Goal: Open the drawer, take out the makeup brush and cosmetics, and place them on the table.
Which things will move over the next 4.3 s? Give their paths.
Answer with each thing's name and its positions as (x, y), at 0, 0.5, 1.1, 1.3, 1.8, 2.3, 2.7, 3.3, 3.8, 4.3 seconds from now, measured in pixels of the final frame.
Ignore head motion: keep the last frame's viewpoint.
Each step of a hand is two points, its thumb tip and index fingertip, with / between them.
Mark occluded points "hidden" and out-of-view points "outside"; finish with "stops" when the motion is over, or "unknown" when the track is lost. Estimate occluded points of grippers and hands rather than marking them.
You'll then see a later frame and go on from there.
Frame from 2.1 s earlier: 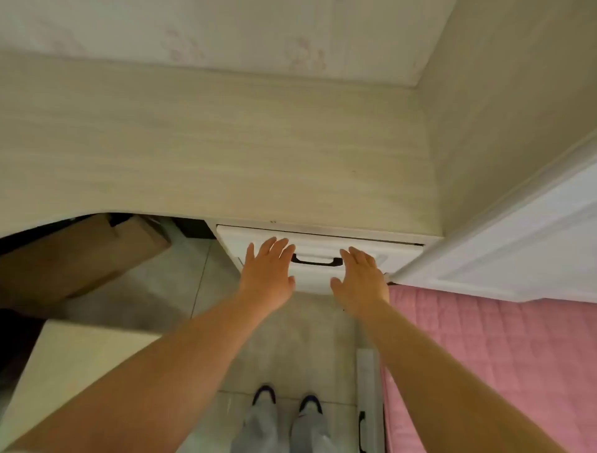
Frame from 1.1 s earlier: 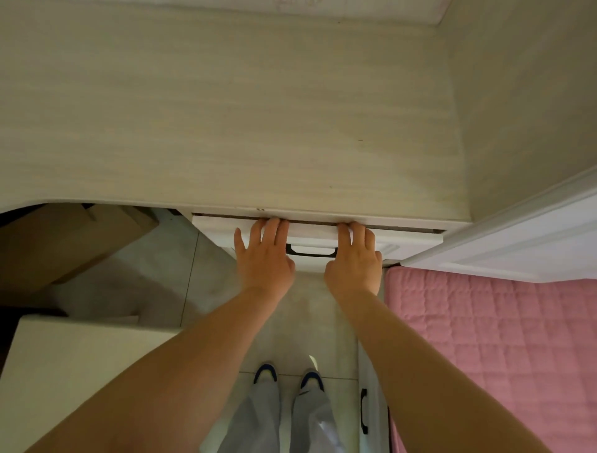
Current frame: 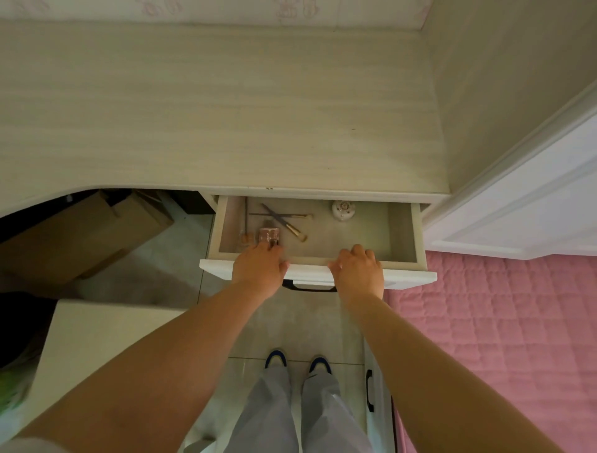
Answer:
white-fronted wooden drawer with black handle: (317, 243) (317, 264) (317, 279) (317, 280) (320, 285) (324, 283) stops
bunch of blue-gray and gold makeup brushes: (285, 223) (285, 223) (285, 223) (285, 223) (285, 223) (285, 223) (281, 284) (286, 280) (286, 267) (295, 261)
bunch of thin makeup brushes and pencils: hidden hidden (278, 256) (278, 256) (278, 256) (278, 256) (272, 267) (269, 258) (244, 248) (252, 252)
left hand: (287, 256)/(282, 247) (292, 295)/(278, 297) (289, 326)/(273, 328) (288, 329)/(272, 328) (290, 346)/(276, 344) (264, 301)/(260, 307) (277, 261)/(279, 261) (275, 271)/(273, 266) (251, 258)/(245, 256) (256, 269)/(250, 273)
right hand: (333, 258)/(341, 259) (324, 297)/(328, 283) (317, 321)/(328, 327) (318, 325)/(330, 333) (320, 341)/(339, 350) (311, 327)/(322, 338) (293, 297)/(289, 310) (296, 276)/(298, 280) (280, 261)/(304, 261) (299, 269)/(302, 263)

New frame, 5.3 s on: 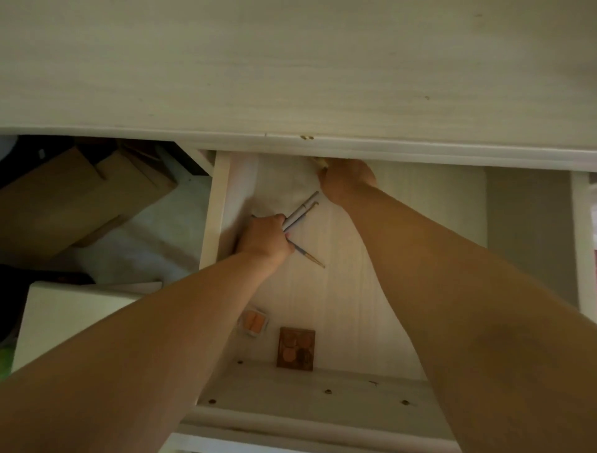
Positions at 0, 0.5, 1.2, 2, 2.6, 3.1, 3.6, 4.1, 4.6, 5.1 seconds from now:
bunch of blue-gray and gold makeup brushes: (336, 171) (357, 191) (355, 240) (359, 76) (367, 57) stops
bunch of thin makeup brushes and pencils: (287, 223) (294, 238) (297, 261) (234, 50) (210, 35) stops
brown square eyeshadow palette: (296, 348) (296, 348) (296, 348) (296, 348) (296, 348) (296, 348) (296, 348) (296, 348) (296, 348) (349, 362)
small orange eyeshadow in clear case: (253, 321) (253, 321) (253, 321) (253, 321) (253, 321) (271, 332) (289, 342) (307, 353) (338, 351) (344, 351)
small mauve eyeshadow in clear case: (443, 361) (443, 361) (443, 361) (443, 361) (443, 361) (445, 363) (447, 364) (442, 365) (430, 362) (427, 295)
left hand: (287, 234)/(283, 231) (291, 249)/(281, 249) (301, 264)/(311, 255) (256, 33)/outside (264, 120)/(252, 59) (304, 341)/(287, 298) (285, 360)/(282, 324) (301, 354)/(311, 321) (344, 350)/(333, 331) (343, 349)/(340, 316)
right hand: (325, 163)/(328, 164) (351, 199)/(354, 185) (344, 247)/(331, 252) (290, 25)/outside (327, 75)/(346, 23) (437, 356)/(429, 325) (450, 368)/(441, 343) (443, 370)/(438, 363) (414, 344)/(421, 342) (412, 276)/(422, 285)

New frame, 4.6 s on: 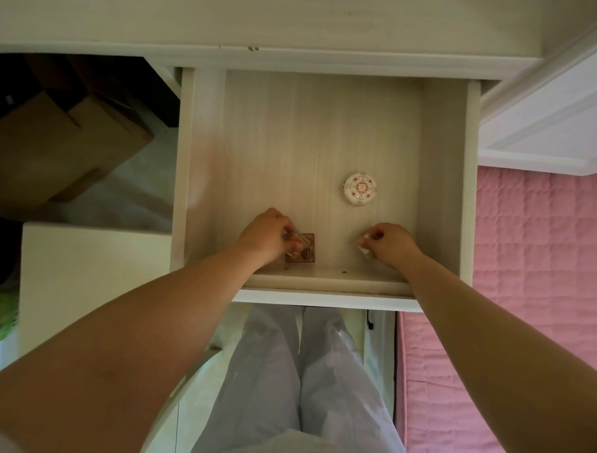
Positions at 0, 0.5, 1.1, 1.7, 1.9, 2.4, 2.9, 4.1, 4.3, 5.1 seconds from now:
brown square eyeshadow palette: (301, 248) (303, 249) (296, 245) (317, 212) (314, 213) (320, 215) (296, 163) (140, 10) (143, 12) (145, 4)
small orange eyeshadow in clear case: (296, 243) (303, 246) (295, 242) (316, 208) (312, 209) (320, 210) (295, 155) outside outside outside
small mauve eyeshadow in clear case: (367, 247) (361, 191) (361, 191) (343, 207) (339, 211) (345, 213) (337, 155) outside outside outside
round white compact with red pattern: (359, 189) (359, 189) (358, 192) (347, 211) (344, 215) (351, 219) (344, 164) outside outside outside
left hand: (302, 245)/(294, 233) (303, 247)/(301, 225) (302, 251)/(293, 240) (321, 199)/(317, 202) (320, 202)/(321, 206) (330, 204)/(325, 206) (310, 145)/(316, 150) outside outside outside
right hand: (357, 239)/(364, 238) (355, 183)/(361, 188) (341, 205)/(373, 179) (337, 197)/(352, 204) (333, 199)/(350, 209) (334, 201)/(344, 213) (322, 144)/(334, 159) outside outside (166, 18)/outside

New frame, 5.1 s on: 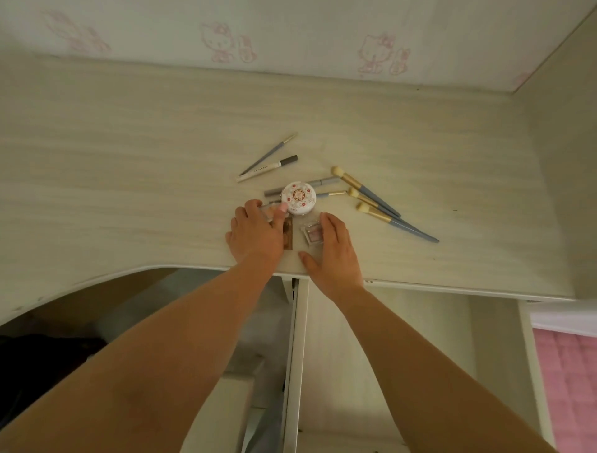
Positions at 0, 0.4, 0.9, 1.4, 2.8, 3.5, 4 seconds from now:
white-fronted wooden drawer with black handle: (415, 374) (415, 374) (415, 374) (405, 377) (399, 321) (403, 303) (397, 298)
left hand: (280, 203)/(255, 203) (281, 248)/(249, 232) (352, 419)/(350, 393) outside/(380, 447) (392, 351)/(384, 326) (389, 307)/(416, 255) (385, 299)/(404, 256)
right hand: (302, 251)/(323, 212) (332, 282)/(350, 245) (416, 429)/(408, 393) outside/(424, 451) (422, 351)/(419, 326) (420, 305)/(427, 259) (422, 304)/(424, 261)

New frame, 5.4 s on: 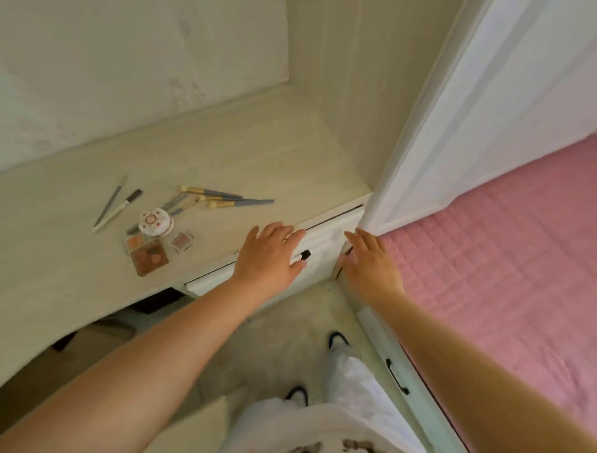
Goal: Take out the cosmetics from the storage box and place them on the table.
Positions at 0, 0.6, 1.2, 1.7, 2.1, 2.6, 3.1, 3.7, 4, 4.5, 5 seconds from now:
left hand: (305, 256)/(303, 224) (476, 413)/(505, 361) outside outside outside outside outside outside outside outside outside
right hand: (342, 252)/(347, 227) (491, 411)/(520, 377) outside outside outside outside outside outside outside outside outside

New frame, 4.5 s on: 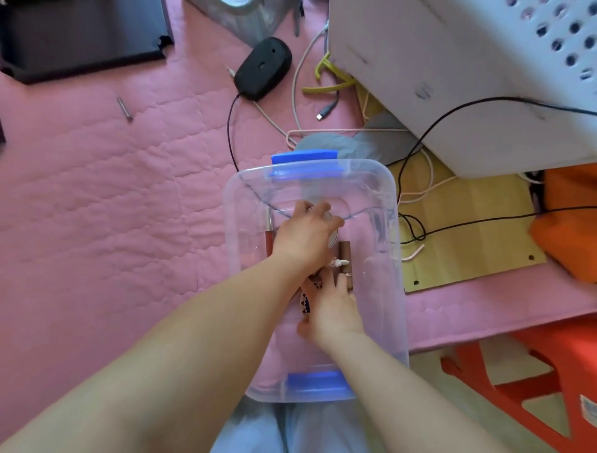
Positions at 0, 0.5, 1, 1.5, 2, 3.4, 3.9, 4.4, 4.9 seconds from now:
round silver compact: (323, 230) (299, 248) hidden hidden hidden hidden outside outside hidden
round blue-and-white floral compact: (314, 295) (331, 321) hidden hidden hidden hidden outside outside hidden
left hand: (326, 247)/(340, 220) (334, 283)/(323, 208) unknown
right hand: (306, 318)/(299, 275) (303, 336)/(306, 299) unknown

